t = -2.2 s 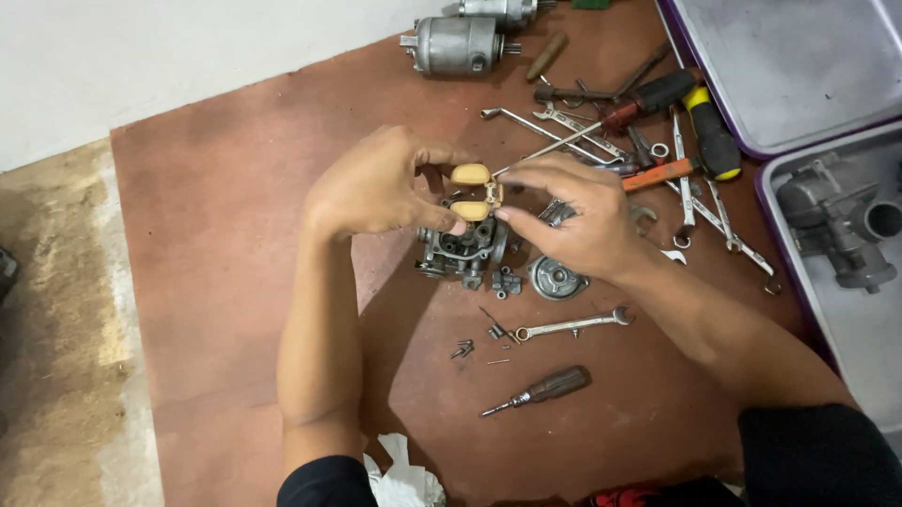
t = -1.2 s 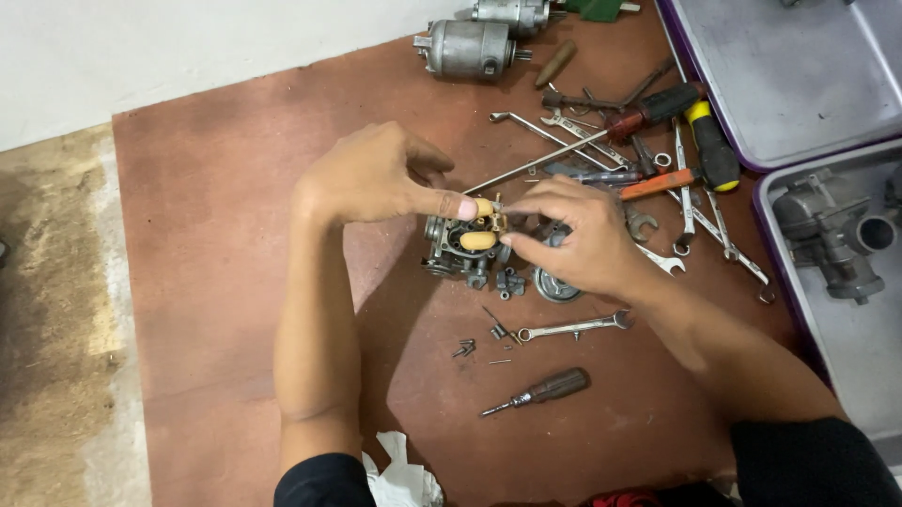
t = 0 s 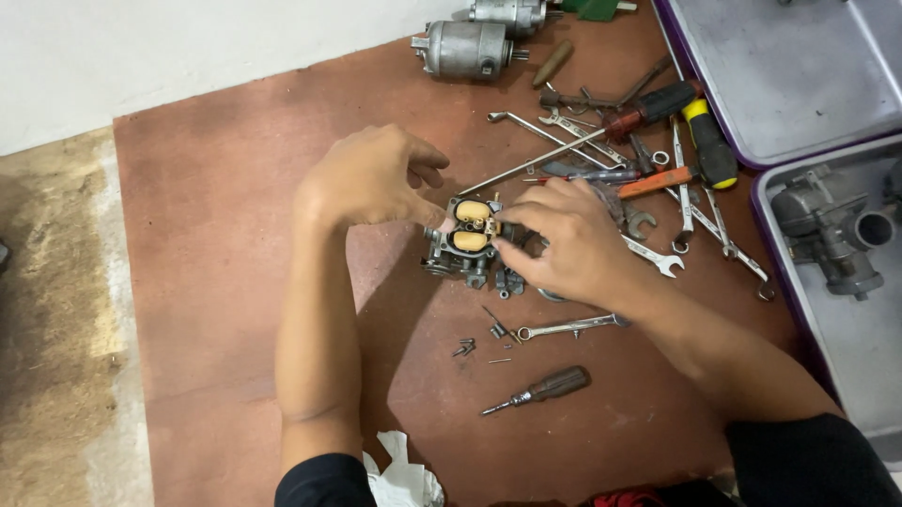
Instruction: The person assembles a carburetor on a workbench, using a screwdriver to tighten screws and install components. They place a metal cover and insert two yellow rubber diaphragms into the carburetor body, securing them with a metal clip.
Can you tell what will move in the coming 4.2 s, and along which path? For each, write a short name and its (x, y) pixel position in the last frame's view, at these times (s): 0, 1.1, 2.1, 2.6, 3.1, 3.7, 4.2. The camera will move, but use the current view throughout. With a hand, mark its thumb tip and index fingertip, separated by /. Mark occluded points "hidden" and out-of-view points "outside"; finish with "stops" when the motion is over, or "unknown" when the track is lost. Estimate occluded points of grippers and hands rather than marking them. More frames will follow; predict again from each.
left hand: (447, 227)/(439, 172) (443, 234)/(448, 184) (445, 234)/(450, 185) (458, 268)/(472, 203) (454, 264)/(471, 211) (465, 268)/(478, 213) (462, 267)/(472, 211)
right hand: (495, 240)/(499, 223) (513, 235)/(497, 229) (499, 239)/(496, 232) (500, 235)/(497, 235) (498, 235)/(495, 233) (495, 228)/(489, 227) (499, 213)/(494, 213)

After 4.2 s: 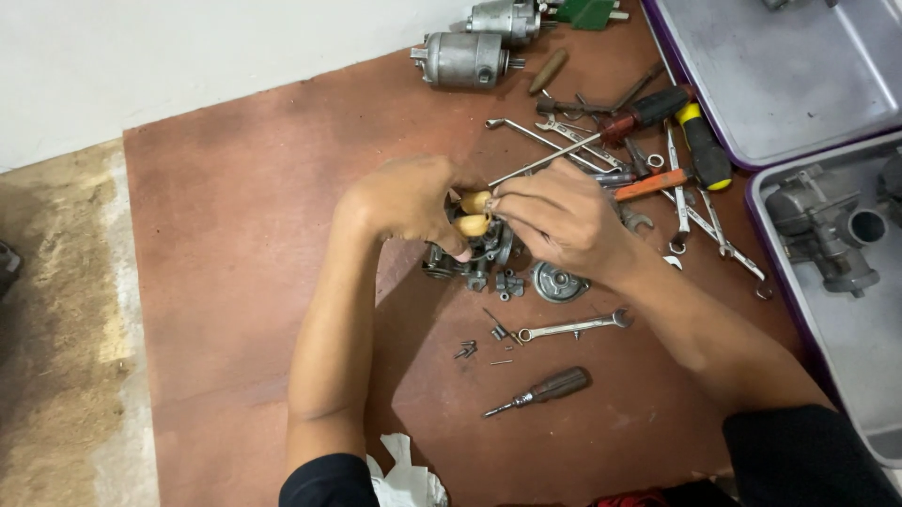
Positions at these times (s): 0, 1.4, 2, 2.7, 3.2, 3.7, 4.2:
yellow twin carburetor float: (476, 214) (461, 186) (464, 185) (471, 187) (466, 191) (466, 196) (470, 198)
small float needle valve: hidden (514, 204) (496, 188) (504, 190) (507, 186) stops
left hand: (465, 266)/(475, 212) (458, 234)/(454, 193) (470, 249)/(482, 190) (471, 249)/(490, 187) (467, 248)/(489, 191) (461, 257)/(491, 199) (470, 256)/(495, 202)
right hand: (500, 211)/(495, 212) (527, 206)/(517, 195) (516, 188)/(516, 175) (515, 195)/(516, 181) (516, 194)/(518, 185) (517, 181)/(526, 182) (520, 177)/(526, 186)

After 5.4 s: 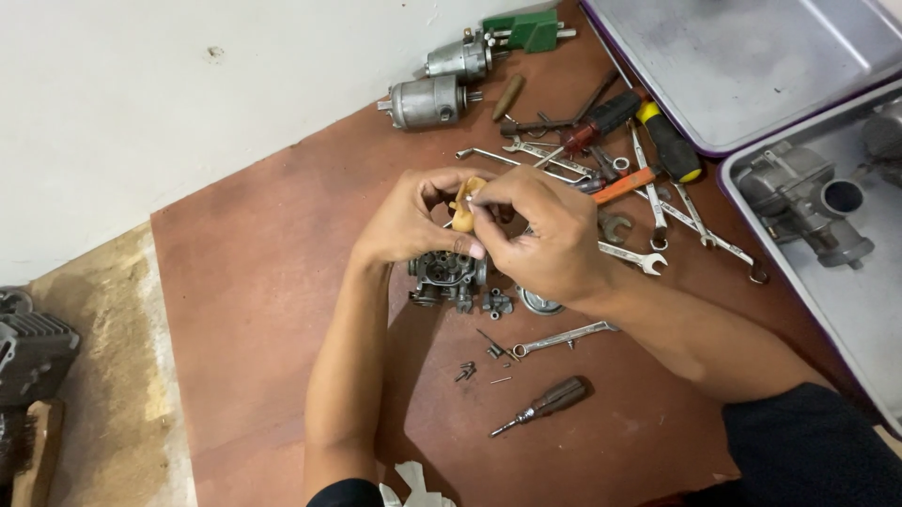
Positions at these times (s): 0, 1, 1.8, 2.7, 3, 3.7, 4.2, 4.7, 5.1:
yellow twin carburetor float: (467, 207) (464, 207) (466, 203) (455, 179) (446, 183) (449, 181) (448, 195) stops
left hand: (487, 258)/(496, 181) (495, 257)/(496, 179) (502, 247)/(497, 165) (492, 182)/(472, 139) (484, 183)/(456, 141) (480, 238)/(480, 153) (474, 253)/(466, 157) stops
right hand: (473, 194)/(479, 205) (474, 184)/(472, 182) (477, 181)/(473, 173) (477, 194)/(468, 188) (471, 205)/(461, 201) (482, 208)/(471, 215) (483, 202)/(476, 207) (475, 210)/(468, 214) (479, 212)/(465, 208)

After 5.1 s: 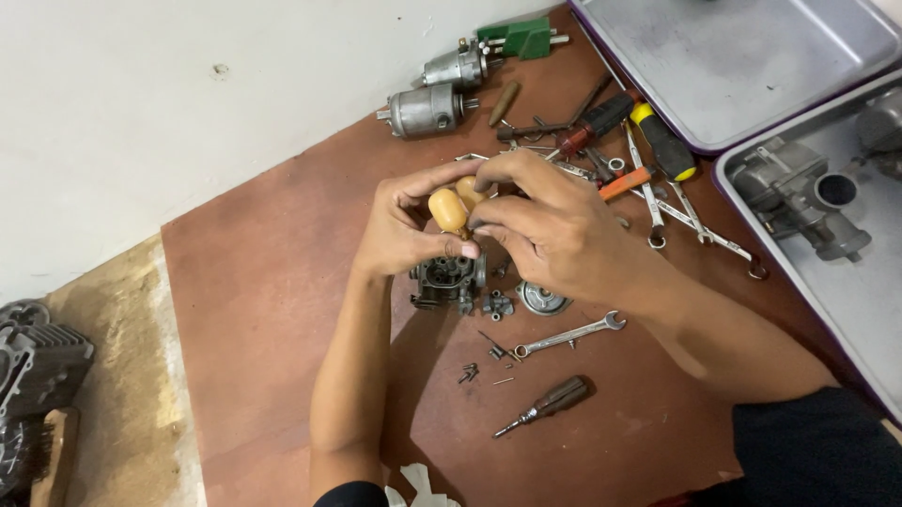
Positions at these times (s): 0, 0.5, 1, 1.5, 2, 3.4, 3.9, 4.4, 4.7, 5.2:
yellow twin carburetor float: (457, 206) (452, 197) (449, 194) (440, 173) (452, 161) (453, 203) (433, 247) (442, 243) stops
left hand: (481, 256)/(473, 162) (481, 246)/(468, 157) (483, 243)/(466, 154) (480, 211)/(456, 139) (467, 187)/(448, 148) (346, 132)/(411, 141) (335, 132)/(404, 136) (340, 133)/(404, 141) (346, 131)/(406, 141) (350, 132)/(408, 142)
right hand: (482, 216)/(468, 213) (481, 211)/(477, 211) (482, 210)/(469, 196) (470, 203)/(461, 212) (474, 177)/(467, 180) (480, 213)/(477, 192) (463, 262)/(460, 240) (472, 253)/(469, 225) stops

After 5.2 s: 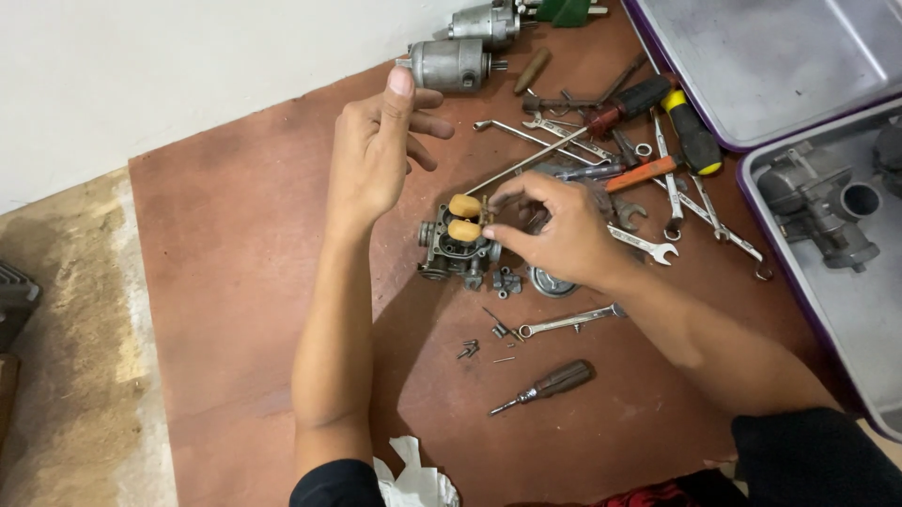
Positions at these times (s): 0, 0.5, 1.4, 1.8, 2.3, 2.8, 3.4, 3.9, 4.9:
thin metal hinge pin: (503, 359) (503, 359) (503, 359) (503, 359) (503, 359) (503, 359) (503, 359) (503, 359) (514, 192)
left hand: (396, 79)/(439, 100) (410, 80)/(443, 112) (428, 87)/(445, 115) (436, 86)/(449, 113) (459, 110)/(456, 129) (480, 169)/(448, 167) (472, 175)/(431, 169) (472, 176)/(432, 167) (477, 227)/(452, 192)
right hand: (494, 232)/(493, 202) (493, 241)/(490, 209) (497, 247)/(486, 231) (497, 249)/(486, 231) (510, 248)/(489, 200) (554, 234)/(553, 206) (557, 288)/(547, 280) (507, 350)/(502, 342) (519, 208)/(511, 191)

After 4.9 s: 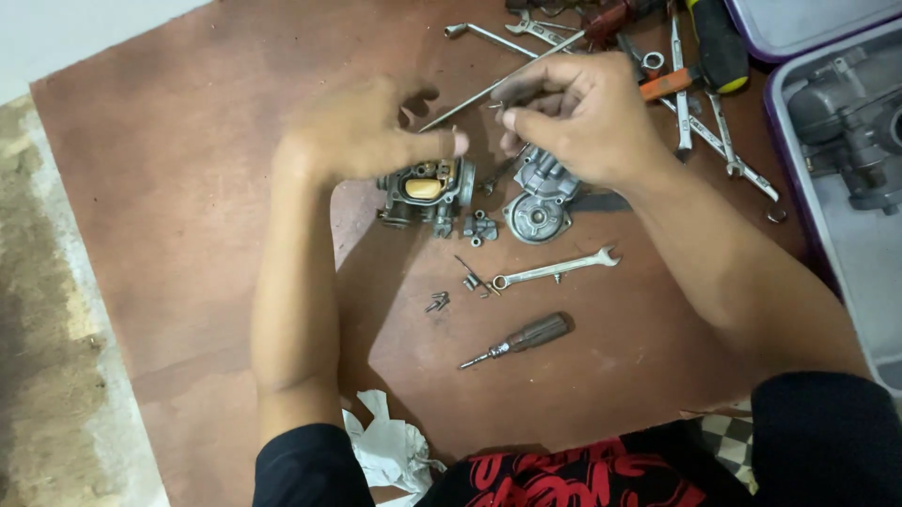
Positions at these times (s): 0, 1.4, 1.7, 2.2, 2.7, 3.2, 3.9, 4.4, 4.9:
thin metal hinge pin: (496, 106) (461, 122) (465, 124) (459, 133) (460, 137) hidden hidden hidden hidden
left hand: (457, 148)/(429, 100) (482, 155)/(445, 143) (457, 85)/(433, 148) (442, 124)/(423, 160) (439, 163)/(427, 160) (438, 178)/(434, 152) (446, 186)/(436, 151) (442, 182)/(434, 148) (437, 178)/(430, 151)
right hand: (508, 122)/(497, 100) (467, 131)/(457, 116) (467, 132)/(459, 119) (468, 136)/(454, 117) (465, 141)/(454, 125) (463, 140)/(455, 123) (462, 150)/(449, 131) (458, 149)/(447, 129) (464, 201)/(453, 137)

